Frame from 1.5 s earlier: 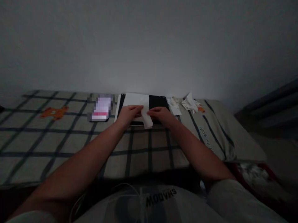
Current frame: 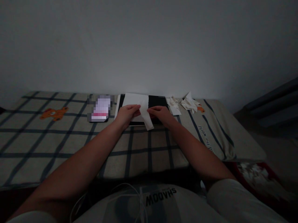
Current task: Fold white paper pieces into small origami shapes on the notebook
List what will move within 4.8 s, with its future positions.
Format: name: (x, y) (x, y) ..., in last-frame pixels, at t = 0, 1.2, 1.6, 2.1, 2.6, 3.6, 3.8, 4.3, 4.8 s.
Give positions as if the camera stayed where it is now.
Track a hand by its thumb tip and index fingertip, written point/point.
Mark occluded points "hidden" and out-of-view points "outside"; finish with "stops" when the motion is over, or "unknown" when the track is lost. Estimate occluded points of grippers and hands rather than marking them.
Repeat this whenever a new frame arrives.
left hand: (141, 106)/(141, 107) (144, 109)/(145, 109) (145, 109)/(145, 109) (146, 110)/(145, 111) (147, 111)/(146, 112) (147, 112)/(144, 112) (146, 110)/(144, 112) (144, 108)/(143, 109) (148, 113)/(147, 114)

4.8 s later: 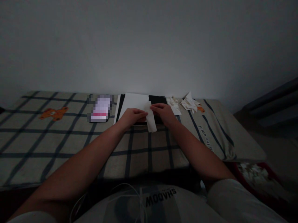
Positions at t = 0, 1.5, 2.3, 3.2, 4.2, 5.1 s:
white paper piece: (150, 117) (145, 108) (145, 105) (146, 101) (147, 108) (146, 109)

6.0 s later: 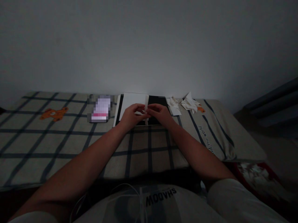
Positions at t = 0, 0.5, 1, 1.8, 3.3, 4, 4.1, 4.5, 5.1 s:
white paper piece: (146, 108) (148, 108) (148, 108) (147, 115) (146, 111) (146, 108) (146, 107) (146, 109) (145, 117)
left hand: (150, 116)/(146, 108) (143, 107)/(144, 109) (144, 108)/(145, 108) (145, 111)/(145, 105) (143, 106)/(142, 110) (143, 108)/(140, 110) (142, 107)/(141, 109) (141, 107)/(140, 109) (143, 109)/(142, 111)
right hand: (147, 111)/(146, 108) (154, 104)/(151, 106) (152, 108)/(151, 107) (151, 111)/(149, 107) (150, 109)/(151, 111) (150, 110)/(152, 110) (150, 110)/(153, 110) (150, 111)/(152, 111) (149, 110)/(149, 112)

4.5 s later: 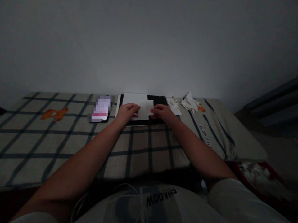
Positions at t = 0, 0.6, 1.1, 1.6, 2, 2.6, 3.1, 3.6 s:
white paper piece: (146, 108) (145, 116) (146, 119) (145, 117) (146, 115) (146, 111) (146, 107) (146, 107)
right hand: (150, 111)/(153, 111) (149, 110)/(149, 112) (147, 112)/(147, 113) (149, 109)/(149, 111) (151, 108)/(150, 108) (154, 105)/(153, 106) (155, 105)/(153, 104) (153, 106)/(152, 102)

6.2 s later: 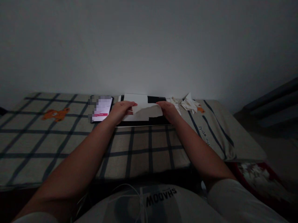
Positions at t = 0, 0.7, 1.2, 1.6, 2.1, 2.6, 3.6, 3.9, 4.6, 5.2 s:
white paper piece: (147, 111) (146, 115) (145, 117) (145, 118) (146, 115) (145, 108) (146, 116) (148, 115) (146, 113) (146, 109)
left hand: (135, 104)/(136, 105) (140, 110)/(140, 112) (139, 112)/(139, 114) (142, 112)/(141, 114) (138, 109)/(138, 106) (134, 102)/(134, 100) (142, 108)/(137, 113) (141, 106)/(143, 107) (141, 105)/(139, 106) (142, 109)/(140, 106)

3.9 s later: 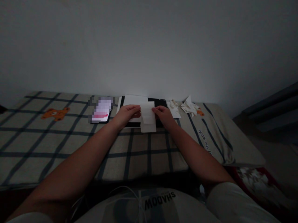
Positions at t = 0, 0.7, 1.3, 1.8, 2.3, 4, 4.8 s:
left hand: (141, 108)/(143, 109) (141, 107)/(139, 107) (142, 111)/(140, 108) (143, 110)/(144, 108) (146, 113)/(146, 108) (143, 116)/(145, 114) (142, 118)/(143, 117)
right hand: (153, 109)/(153, 112) (153, 109)/(154, 111) (153, 108)/(158, 110) (158, 106)/(160, 104) (151, 116)/(152, 108) (159, 112)/(159, 114) (158, 118)/(156, 117)

